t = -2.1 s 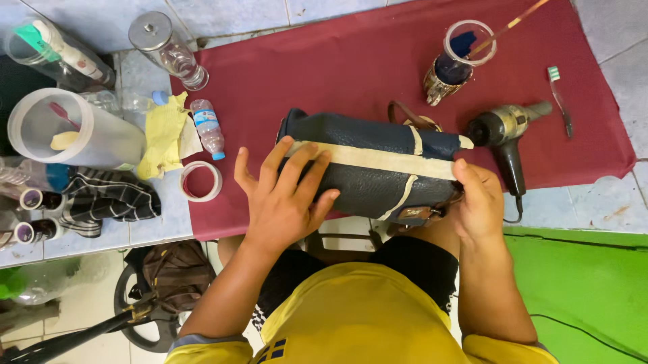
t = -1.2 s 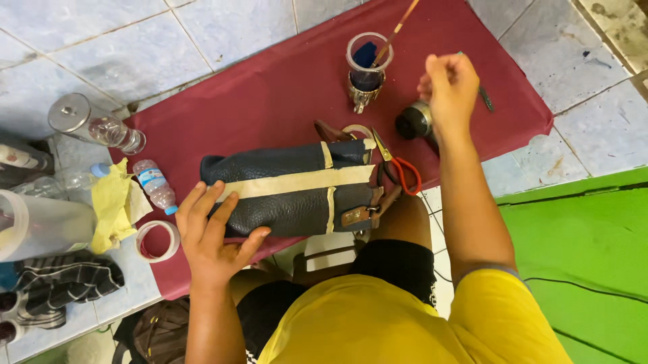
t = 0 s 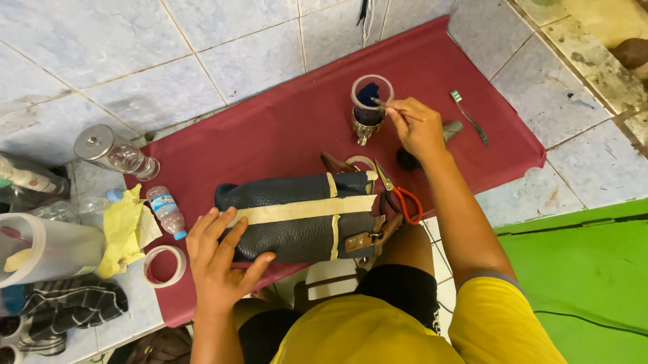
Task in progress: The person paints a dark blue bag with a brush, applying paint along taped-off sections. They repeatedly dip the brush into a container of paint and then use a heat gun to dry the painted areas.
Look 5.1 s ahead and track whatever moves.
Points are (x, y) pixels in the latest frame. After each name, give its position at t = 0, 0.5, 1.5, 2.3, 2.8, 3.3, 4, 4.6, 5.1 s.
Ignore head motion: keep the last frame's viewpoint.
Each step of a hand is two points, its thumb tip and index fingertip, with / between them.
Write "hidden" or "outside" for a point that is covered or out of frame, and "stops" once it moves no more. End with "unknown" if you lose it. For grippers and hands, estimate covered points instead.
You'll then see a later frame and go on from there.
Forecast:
dark blue leather bag with masking tape: (298, 218) (298, 218) (286, 220) (268, 231) (269, 230) (268, 227) (271, 224) (275, 220) (281, 219)
long wooden paintbrush: (403, 113) (401, 110) (459, 134) (331, 273) (331, 269) (337, 270) (324, 276) (312, 296) (316, 302)
left hand: (272, 253)/(245, 223) (271, 253)/(245, 223) (267, 255)/(232, 217) (263, 260)/(219, 210) (268, 261)/(222, 210) (274, 255)/(217, 215) (277, 253)/(208, 216) stops
right hand: (389, 109)/(386, 106) (392, 107)/(388, 106) (529, 153)/(512, 144) (348, 294)/(346, 273) (351, 287)/(355, 271) (357, 295)/(362, 277) (340, 307)/(345, 288) (324, 329)/(323, 313) (331, 337)/(329, 319)

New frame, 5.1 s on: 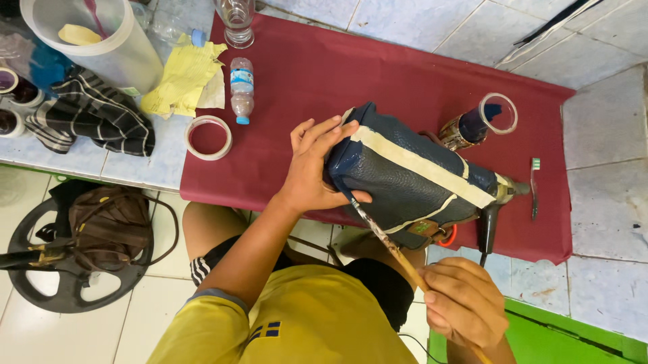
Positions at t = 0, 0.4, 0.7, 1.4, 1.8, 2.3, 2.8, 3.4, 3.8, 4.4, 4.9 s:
dark blue leather bag with masking tape: (407, 177) (409, 177) (409, 178) (408, 176) (409, 175) (412, 179) (415, 180) (415, 181) (416, 181) (417, 182) (422, 181)
long wooden paintbrush: (413, 273) (409, 275) (420, 277) (506, 253) (477, 261) (531, 243) (531, 221) (532, 227) (536, 229) (537, 238) (558, 224)
left hand: (370, 201)/(342, 130) (370, 200)/(341, 128) (368, 197)/(342, 127) (371, 202)/(342, 130) (371, 201)/(344, 130) (375, 201)/(364, 136) (378, 201)/(367, 135) (378, 201)/(367, 135) (379, 201)/(367, 134) (378, 200)/(367, 135) (381, 202)/(381, 148)
right hand: (431, 314)/(426, 296) (418, 300)/(418, 295) (430, 315)/(430, 296) (509, 250)/(497, 246) (491, 278)/(477, 264) (600, 275)/(543, 247) (547, 227)/(542, 216) (555, 236)/(525, 225) (544, 232)/(516, 219) (540, 245)/(511, 227) (621, 237)/(578, 224)

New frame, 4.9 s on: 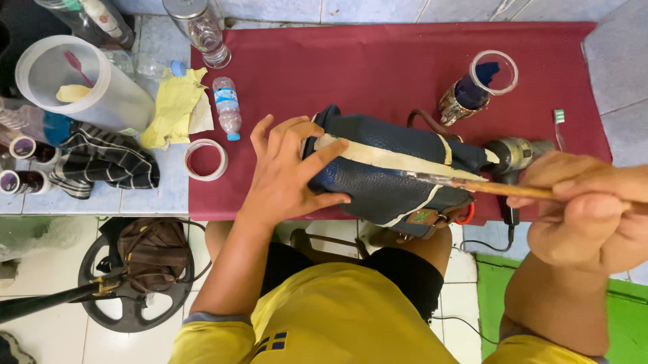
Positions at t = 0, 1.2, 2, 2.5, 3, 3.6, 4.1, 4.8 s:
long wooden paintbrush: (537, 193) (481, 144) (474, 147) (513, 171) (545, 181) (574, 201) (573, 200) (575, 218)
left hand: (354, 198)/(342, 144) (334, 202)/(343, 151) (332, 200)/(344, 144) (330, 200)/(344, 142) (332, 201)/(346, 143) (336, 198)/(344, 142) stops
right hand: (604, 199)/(562, 189) (540, 123)/(523, 133) (491, 140)/(477, 143) (538, 167)/(522, 168) (569, 174)/(545, 179) (616, 214)/(572, 202) (583, 205)/(553, 197) (582, 223)/(567, 220)

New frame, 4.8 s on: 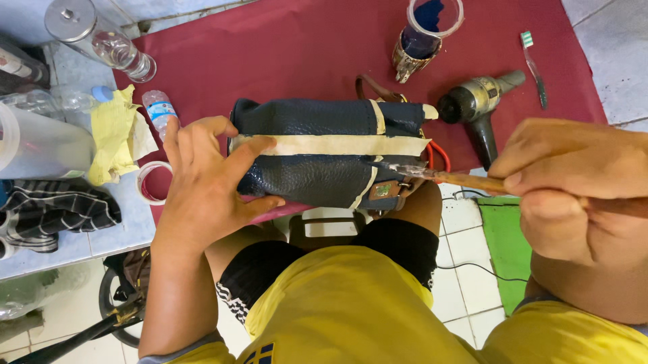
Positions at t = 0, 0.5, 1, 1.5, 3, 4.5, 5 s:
dark blue leather bag with masking tape: (328, 154) (329, 153) (329, 153) (329, 153) (325, 155) (325, 155) (316, 159)
long wooden paintbrush: (516, 189) (519, 211) (518, 228) (504, 235) (478, 229) (477, 222) (427, 205)
left hand: (282, 202)/(269, 140) (280, 201)/(268, 140) (282, 201)/(269, 140) (280, 199)/(270, 140) (281, 207)/(267, 143) (278, 203)/(264, 141) (294, 220)/(260, 139)
right hand: (522, 196)/(511, 191) (545, 228)/(526, 213) (548, 252)/(529, 238) (516, 258)/(505, 239) (502, 226)/(498, 227) (522, 260)/(509, 230) (427, 214)/(433, 198)

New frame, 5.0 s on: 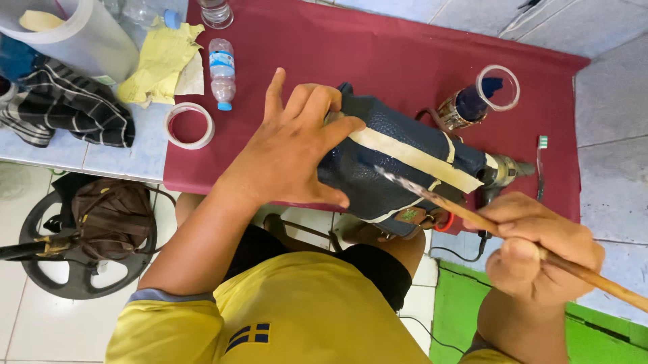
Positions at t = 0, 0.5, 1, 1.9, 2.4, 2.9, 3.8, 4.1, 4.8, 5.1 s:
dark blue leather bag with masking tape: (399, 162) (386, 169) (377, 161) (352, 169) (358, 171) (361, 173) (375, 162) (379, 163) (389, 163) (393, 162)
long wooden paintbrush: (506, 234) (498, 217) (506, 238) (404, 260) (400, 265) (389, 271) (416, 271) (417, 264) (443, 283) (449, 281)
left hand: (350, 207)/(357, 124) (344, 114)/(332, 140) (334, 110)/(342, 137) (323, 85)/(359, 118) (334, 83)/(362, 114) (338, 82)/(361, 112) (341, 85)/(366, 109) (339, 91)/(367, 109) (337, 93)/(368, 111) (339, 97)/(369, 110)
right hand: (511, 239)/(508, 230) (530, 232)/(532, 218) (550, 254)/(545, 246) (408, 277)/(413, 276) (406, 294)/(409, 282) (387, 280)/(395, 281) (419, 296)/(422, 281) (419, 290)/(426, 276) (451, 315)/(452, 292) (449, 299)/(449, 289)

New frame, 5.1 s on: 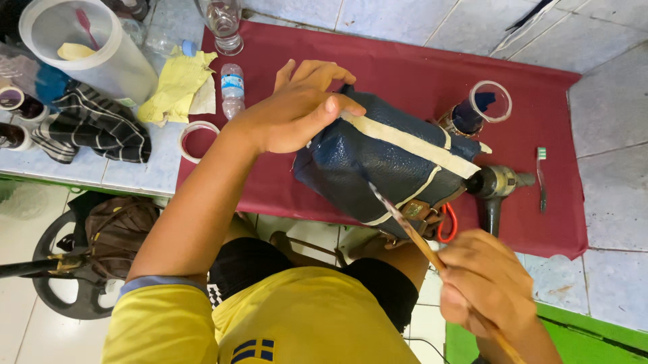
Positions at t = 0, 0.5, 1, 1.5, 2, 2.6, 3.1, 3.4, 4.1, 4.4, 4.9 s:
dark blue leather bag with masking tape: (386, 162) (392, 162) (396, 163) (404, 163) (406, 167) (396, 166) (393, 165) (391, 162) (389, 161) (391, 163) (392, 167)
long wooden paintbrush: (442, 270) (416, 272) (490, 258) (515, 255) (519, 244) (483, 225) (480, 221) (460, 238) (393, 261) (406, 266) (434, 264)
left hand: (333, 101)/(364, 118) (334, 104)/(364, 118) (333, 107)/(361, 122) (342, 130)/(360, 127) (339, 143)/(361, 130) (314, 128)/(352, 92) (313, 127)/(352, 90) (317, 129)/(350, 92) (327, 113)/(355, 85) (328, 116)/(356, 86) (324, 121)/(354, 89)
right hand: (443, 286)/(443, 278) (424, 286)/(423, 281) (478, 257)/(469, 246) (541, 260)/(535, 260) (525, 232)/(524, 238) (480, 205)/(461, 224) (467, 199)/(439, 211) (457, 234)/(438, 231) (398, 289)/(408, 273) (403, 282)/(417, 270) (433, 281)/(442, 266)

